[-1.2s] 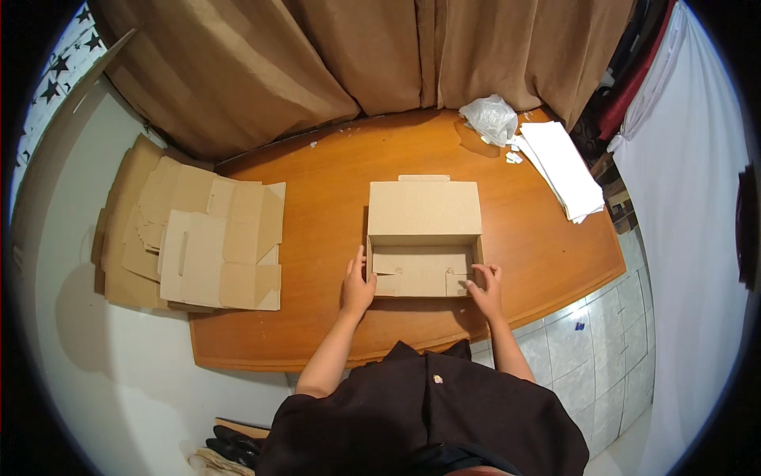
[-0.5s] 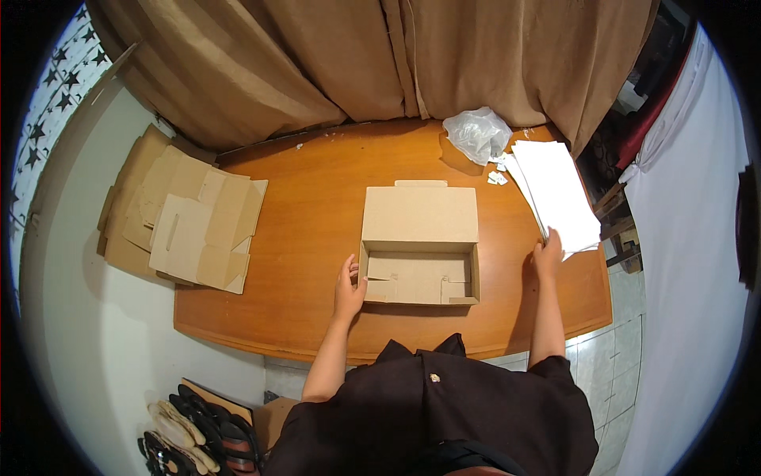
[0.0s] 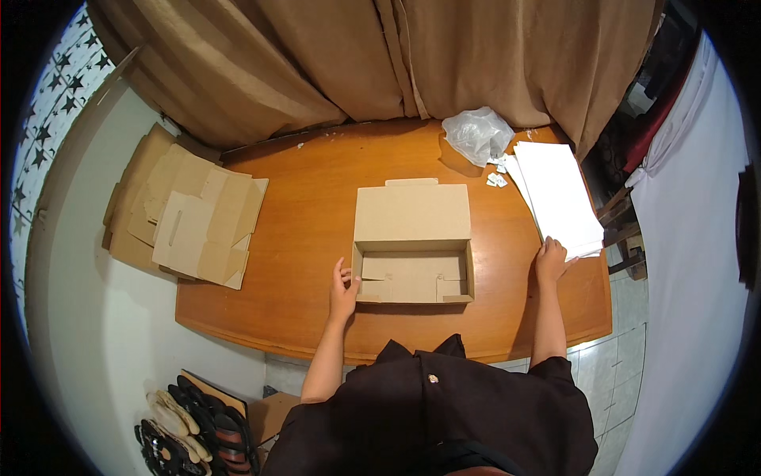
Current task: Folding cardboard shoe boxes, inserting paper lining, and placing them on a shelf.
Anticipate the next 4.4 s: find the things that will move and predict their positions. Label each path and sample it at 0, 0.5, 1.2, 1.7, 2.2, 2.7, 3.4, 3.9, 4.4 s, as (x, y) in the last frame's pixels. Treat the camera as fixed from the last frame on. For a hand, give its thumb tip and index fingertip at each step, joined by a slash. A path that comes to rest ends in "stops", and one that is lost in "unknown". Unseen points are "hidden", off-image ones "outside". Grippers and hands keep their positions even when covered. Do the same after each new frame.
white paper sheet: (559, 198) (559, 201) (555, 204) (556, 204) (466, 265) (419, 254) (412, 260) (414, 274) (407, 277)
left hand: (358, 278)/(342, 260) (357, 273)/(338, 254) (387, 270)/(377, 249) (392, 267)/(385, 250) (411, 264)/(406, 267) (372, 281)/(369, 283) (385, 271)/(387, 258) (410, 288)/(416, 284) (385, 302)/(387, 301)
right hand: (546, 249)/(549, 242) (544, 244)/(545, 242) (537, 257)/(543, 258) (557, 238)/(552, 233) (429, 299)/(418, 292) (417, 304)/(419, 285) (428, 298)/(433, 286) (453, 265)/(456, 259) (442, 315)/(441, 298)

